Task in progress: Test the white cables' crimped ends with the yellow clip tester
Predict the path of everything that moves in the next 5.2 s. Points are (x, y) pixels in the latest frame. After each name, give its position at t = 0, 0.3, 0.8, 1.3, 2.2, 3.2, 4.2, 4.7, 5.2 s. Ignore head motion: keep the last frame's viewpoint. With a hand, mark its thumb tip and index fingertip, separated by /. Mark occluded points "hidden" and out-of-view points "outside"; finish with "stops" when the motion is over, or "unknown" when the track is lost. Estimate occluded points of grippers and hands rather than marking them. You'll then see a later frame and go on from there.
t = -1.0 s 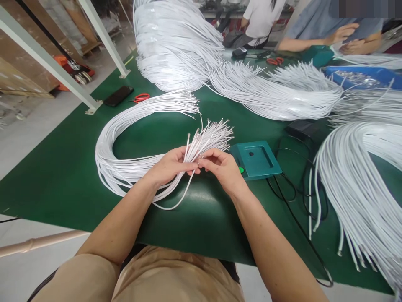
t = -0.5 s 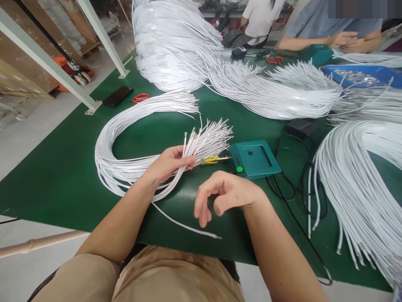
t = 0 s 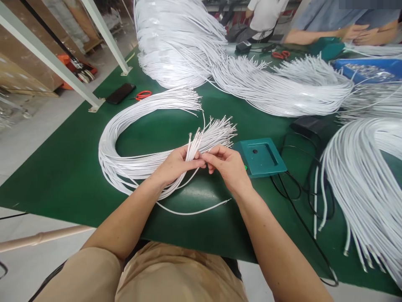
left hand: (205, 163)/(199, 160) (204, 161)/(196, 159) (204, 162)/(197, 160) (203, 160)/(196, 158) (201, 158)/(196, 156) stops
right hand: (203, 154)/(208, 158) (218, 141)/(217, 152) (214, 142)/(210, 147) (208, 150)/(211, 159) (207, 149)/(204, 148) (206, 150)/(206, 153) (206, 150)/(205, 150) (206, 150)/(206, 150) (209, 151)/(205, 146)

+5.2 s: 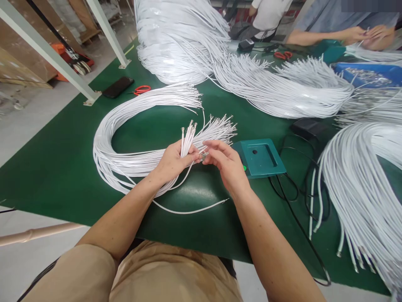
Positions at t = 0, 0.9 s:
right hand: (209, 151)/(205, 145) (208, 150)/(207, 157)

